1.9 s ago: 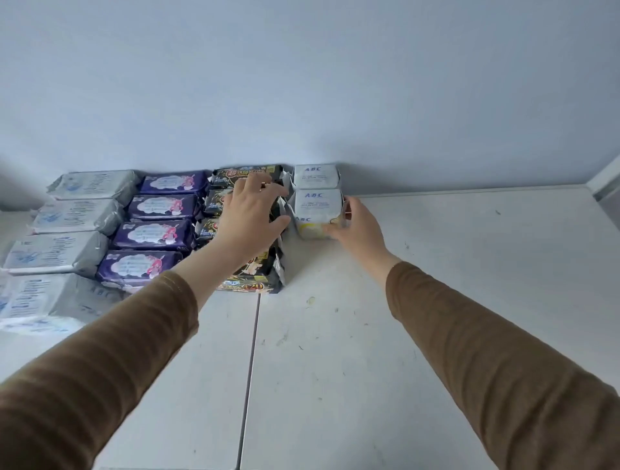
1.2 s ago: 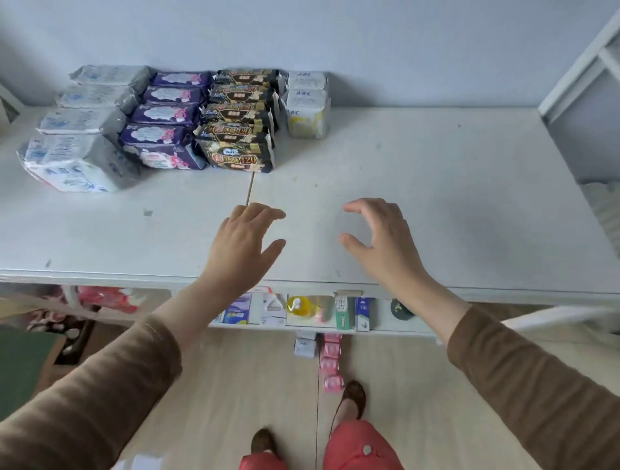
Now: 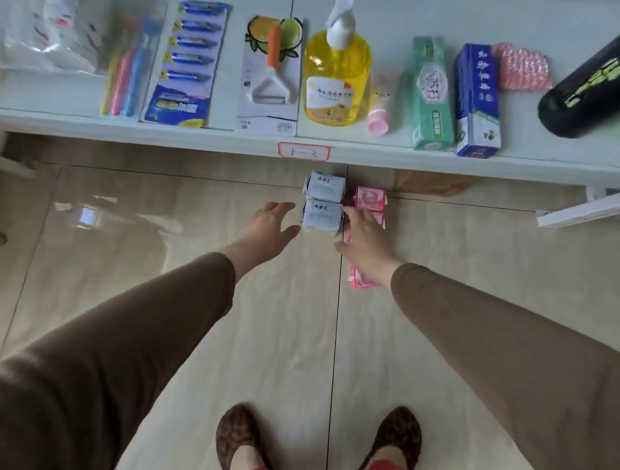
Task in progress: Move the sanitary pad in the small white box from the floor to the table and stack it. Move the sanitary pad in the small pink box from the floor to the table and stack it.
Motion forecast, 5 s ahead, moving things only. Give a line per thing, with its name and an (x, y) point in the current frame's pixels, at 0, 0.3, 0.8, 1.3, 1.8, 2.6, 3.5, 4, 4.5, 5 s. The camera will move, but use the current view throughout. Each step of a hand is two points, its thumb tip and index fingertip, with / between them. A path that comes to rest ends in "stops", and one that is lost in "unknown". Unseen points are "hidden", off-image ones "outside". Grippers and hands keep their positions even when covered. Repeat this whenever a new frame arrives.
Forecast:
small white ABC sanitary pad pack: (325, 187) (327, 189) (308, 222) hidden hidden hidden hidden hidden hidden hidden
small white ABC sanitary pad pack: (322, 216) (317, 219) (335, 278) hidden hidden hidden hidden hidden hidden hidden
left hand: (297, 228)/(291, 205) (316, 194)/(319, 168) (305, 244)/(292, 215) unknown
right hand: (340, 246)/(345, 215) (325, 239)/(333, 210) (343, 295)/(348, 261) unknown

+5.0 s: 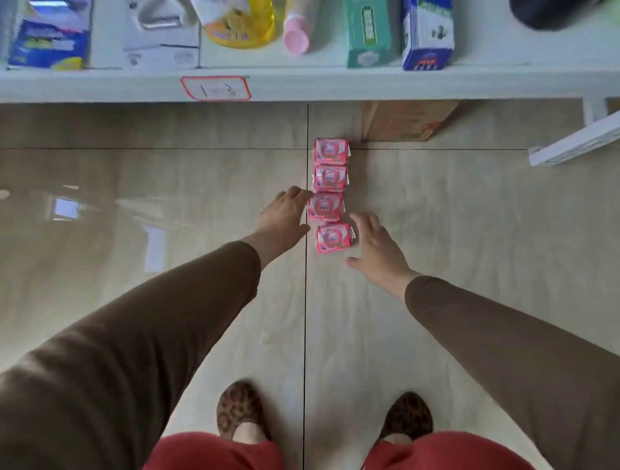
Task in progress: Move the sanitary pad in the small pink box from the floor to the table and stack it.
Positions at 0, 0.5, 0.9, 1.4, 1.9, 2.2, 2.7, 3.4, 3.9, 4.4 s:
small pink sanitary pad pack: (325, 206) (315, 223) (151, 137) hidden hidden hidden hidden hidden hidden hidden
small pink sanitary pad pack: (334, 237) (348, 262) hidden hidden hidden hidden hidden hidden hidden hidden
left hand: (307, 225)/(311, 193) (309, 238)/(300, 216) (106, 264)/(99, 73) unknown
right hand: (349, 261)/(351, 219) (351, 280)/(364, 258) unknown

